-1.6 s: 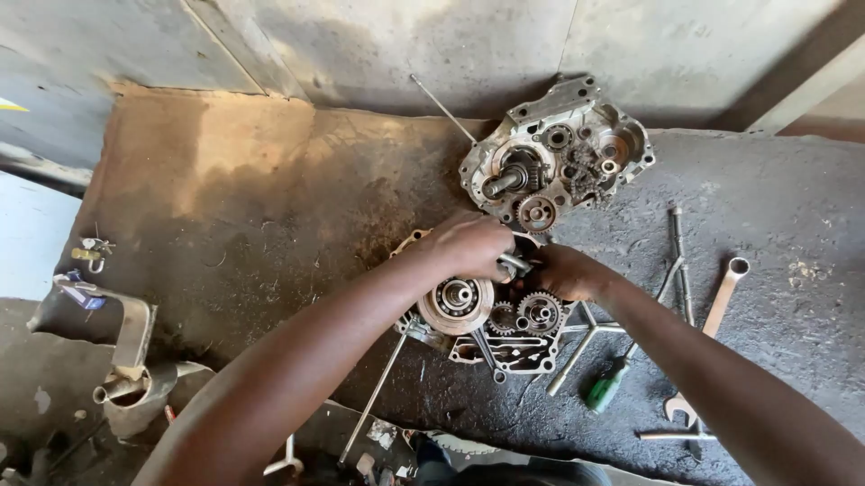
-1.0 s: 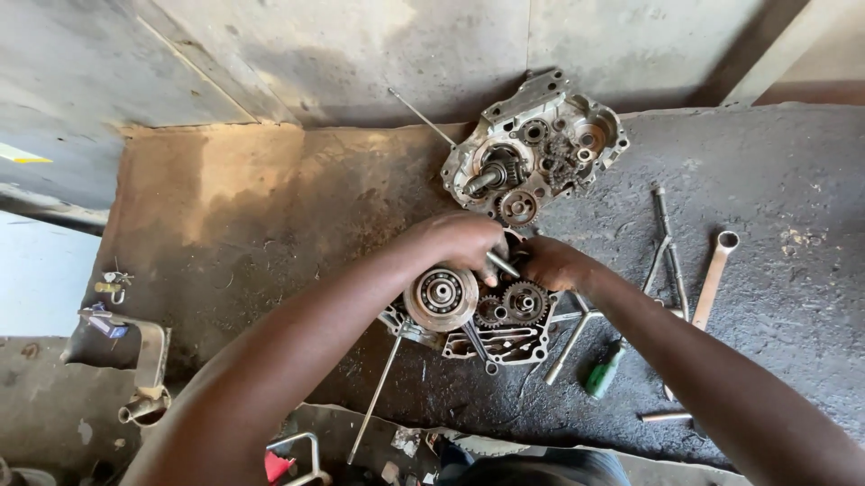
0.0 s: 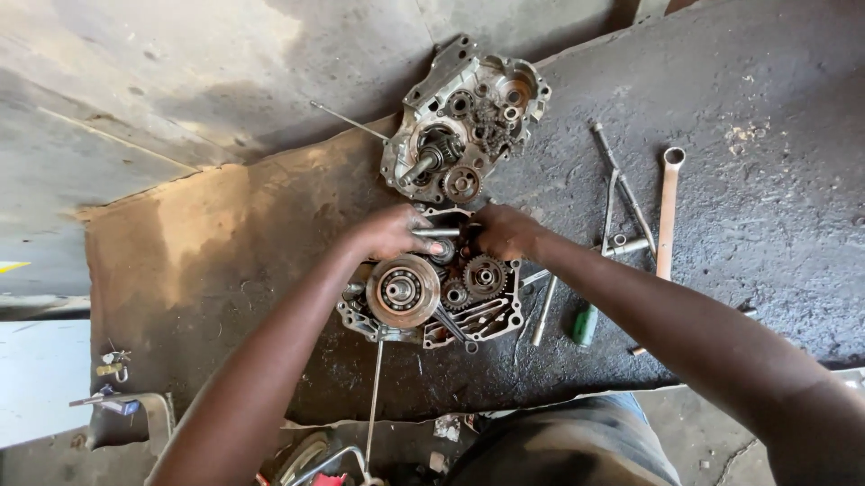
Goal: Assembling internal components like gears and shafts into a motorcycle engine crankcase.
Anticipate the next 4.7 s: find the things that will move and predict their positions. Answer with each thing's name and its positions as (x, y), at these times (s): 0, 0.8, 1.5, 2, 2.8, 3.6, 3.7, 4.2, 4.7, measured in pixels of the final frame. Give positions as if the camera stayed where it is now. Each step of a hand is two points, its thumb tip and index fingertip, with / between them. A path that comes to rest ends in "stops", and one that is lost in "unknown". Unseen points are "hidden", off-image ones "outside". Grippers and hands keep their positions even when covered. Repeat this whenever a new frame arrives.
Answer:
short steel shift fork shaft: (435, 232) (448, 245) (440, 235) (437, 242) (436, 241) (444, 233) (444, 234) (445, 231) (458, 234)
left hand: (434, 257)/(420, 255) (441, 268)/(421, 258) (434, 268)/(424, 257) (432, 270)/(426, 264) (432, 269)/(428, 259) (441, 257)/(431, 256) (443, 257)/(433, 255) (441, 257)/(433, 254) (450, 252)/(441, 245)
right hand: (465, 260)/(462, 245) (462, 251)/(460, 236) (461, 263)/(462, 250) (462, 259)/(462, 245) (455, 257)/(458, 239) (446, 264)/(449, 244) (446, 260)/(451, 240) (440, 262)/(446, 245) (450, 269)/(456, 260)

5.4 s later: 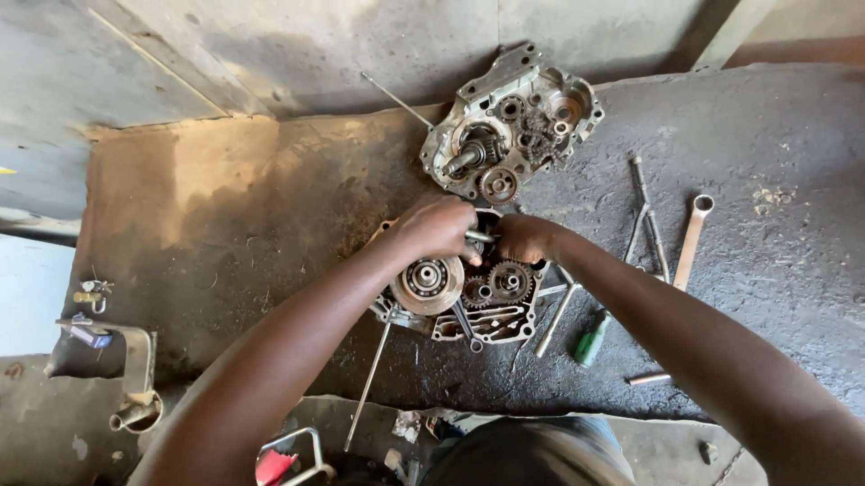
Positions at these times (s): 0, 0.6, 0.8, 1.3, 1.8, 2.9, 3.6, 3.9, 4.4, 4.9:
short steel shift fork shaft: (478, 236) (472, 223) (474, 223) (468, 209) (474, 188) (462, 199) (461, 200) (463, 200) (470, 201) (471, 213)
dark metal gear shift fork: hidden hidden hidden (506, 218) (518, 204) (514, 243) (498, 242) stops
left hand: (476, 272)/(458, 246) (470, 244)/(460, 243) (472, 243)/(460, 243) (471, 234)/(456, 231) (479, 212)/(472, 218) (471, 223)/(460, 242) (472, 224)/(458, 246) (471, 221)/(457, 243) (478, 222)/(459, 243) (479, 255)/(464, 239)
right hand: (491, 263)/(490, 255) (487, 262)/(489, 260) (489, 260)/(491, 255) (496, 240)/(494, 234) (514, 230)/(507, 204) (511, 252)/(502, 242) (489, 256)/(479, 244) (490, 252)/(481, 238) (484, 261)/(478, 244) (488, 251)/(481, 247)

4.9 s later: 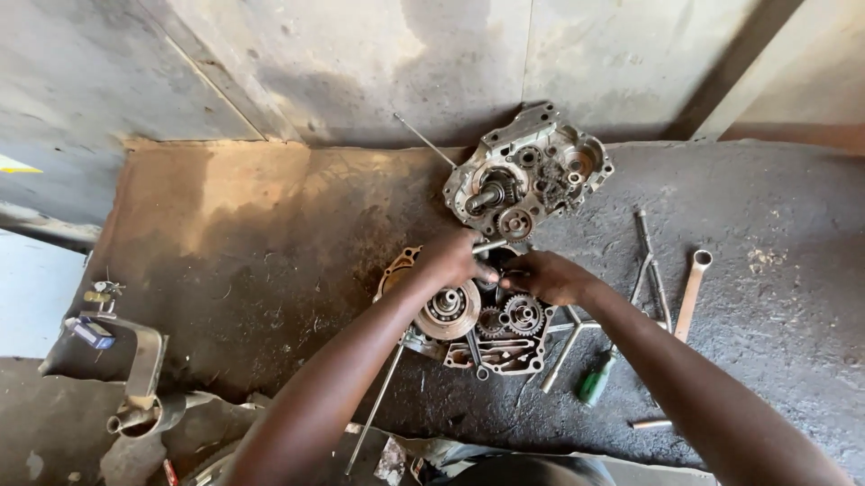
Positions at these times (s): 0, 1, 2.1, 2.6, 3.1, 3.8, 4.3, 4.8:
short steel shift fork shaft: (488, 246) (495, 263) (494, 265) (488, 248) (489, 230) (503, 238) (504, 247) (500, 245)
left hand: (493, 286)/(479, 269) (493, 291)/(474, 278) (497, 297)/(472, 282) (498, 268)/(474, 266) (495, 241)/(478, 256) (507, 256)/(492, 264) (502, 260)/(492, 255) (502, 260)/(491, 264)
right hand: (502, 282)/(495, 278) (511, 293)/(520, 288) (505, 292)/(508, 285) (508, 284)/(508, 280) (507, 285)/(505, 276) (508, 287)/(502, 271) (508, 291)/(499, 267) (507, 298)/(500, 285)

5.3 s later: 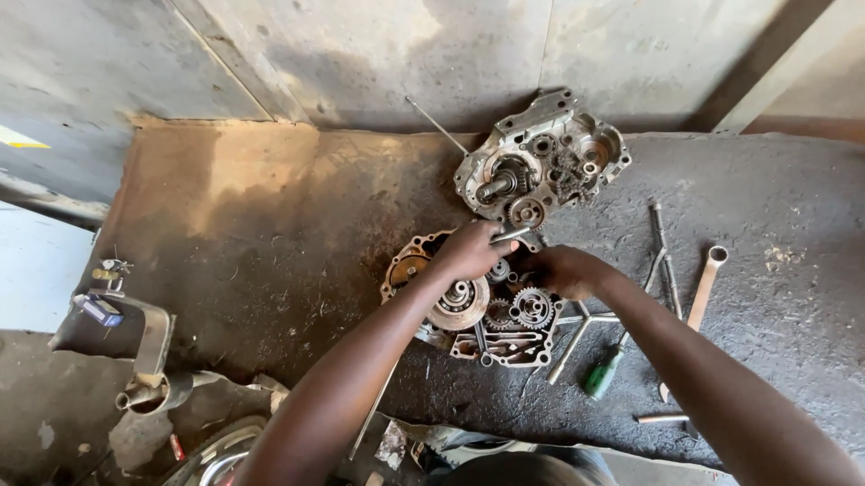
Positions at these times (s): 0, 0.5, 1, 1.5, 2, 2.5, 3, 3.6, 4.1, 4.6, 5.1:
short steel shift fork shaft: (510, 235) (502, 250) (508, 262) (502, 258) (502, 269) (501, 264) (504, 263) (506, 258) (504, 243) (491, 212) (490, 217)
dark metal gear shift fork: (520, 277) (520, 279) (521, 280) (517, 280) (520, 283) (519, 283) (519, 281) (519, 279) (523, 267) (527, 253) (533, 205)
left hand: (513, 250)/(502, 251) (497, 288)/(487, 268) (494, 283)/(484, 273) (495, 288)/(480, 274) (491, 290)/(488, 277) (496, 286)/(481, 278) (492, 286)/(481, 275) (501, 280)/(489, 273) (503, 267)/(487, 263) (499, 229)/(485, 250) (493, 177)/(508, 204)
right hand: (517, 288)/(512, 275) (518, 289)/(510, 278) (524, 293)/(521, 286) (521, 295)/(516, 284) (531, 296)/(527, 285) (523, 291)/(519, 286) (524, 290)/(521, 288) (519, 289)/(525, 283) (514, 288)/(516, 280) (520, 251)/(514, 250) (524, 212)/(520, 203)

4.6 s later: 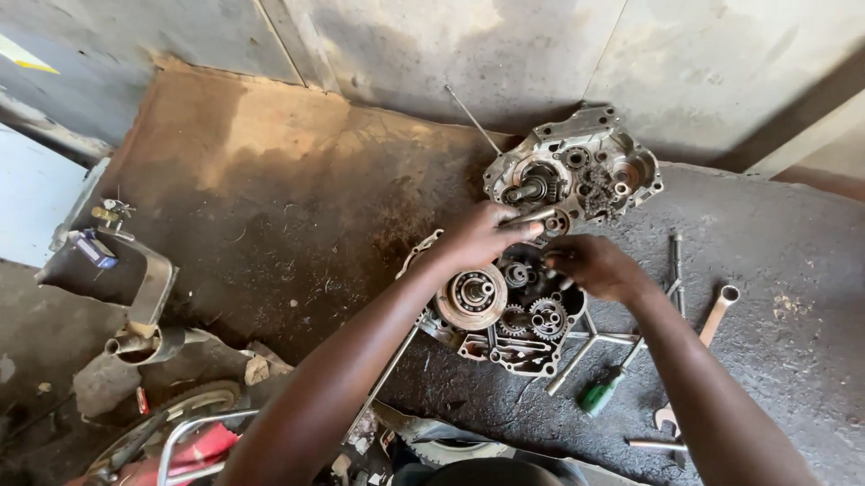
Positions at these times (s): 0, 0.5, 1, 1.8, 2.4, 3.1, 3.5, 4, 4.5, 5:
short steel shift fork shaft: (530, 216) (528, 221) (521, 222) (490, 225) (450, 240) (579, 254) (553, 262) (563, 260) (557, 252) (552, 246)
dark metal gear shift fork: (553, 263) (576, 216) (563, 216) (653, 280) (611, 161) (593, 241) (583, 245) (586, 248) (556, 226) (569, 244)
left hand: (536, 235)/(517, 254) (539, 181)/(548, 211) (509, 178)/(539, 191) (486, 212)/(515, 207) (447, 227)/(467, 205) (576, 270)/(583, 263) (555, 275)/(562, 270) (565, 276)/(563, 281) (550, 264)/(562, 235) (545, 270)/(562, 258)
right hand: (548, 259)/(540, 258) (567, 222)/(561, 212) (543, 235)/(547, 225) (642, 279)/(646, 286) (609, 166)/(604, 155) (592, 256)/(584, 234) (580, 266)/(575, 244) (577, 259)/(577, 236) (542, 250)/(570, 202) (551, 254)/(551, 226)

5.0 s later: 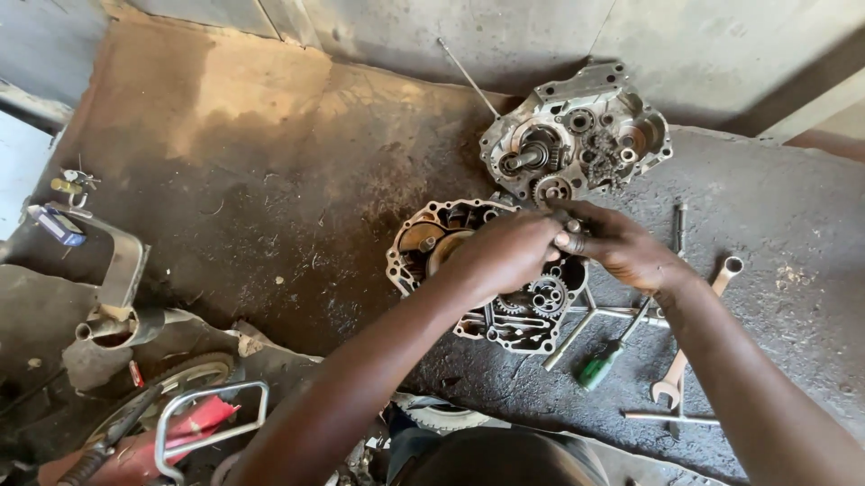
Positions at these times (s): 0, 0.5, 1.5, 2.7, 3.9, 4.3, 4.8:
short steel shift fork shaft: (550, 228) (545, 221) (542, 240) (551, 231) (530, 238) stops
dark metal gear shift fork: (568, 224) (550, 247) hidden (550, 259) (551, 249) (560, 261) (552, 265)
left hand: (541, 252)/(559, 238) (564, 246)/(564, 232) (551, 271)/(549, 260) (557, 257)/(553, 250) (543, 270)/(531, 259) (547, 278)/(540, 261) (541, 275)/(532, 260)
right hand: (548, 236)/(548, 204) (540, 265)/(543, 256) (544, 267)/(530, 244) (557, 268)/(545, 269) (551, 266)/(534, 249) (556, 274)/(541, 261) (552, 262)/(543, 256)

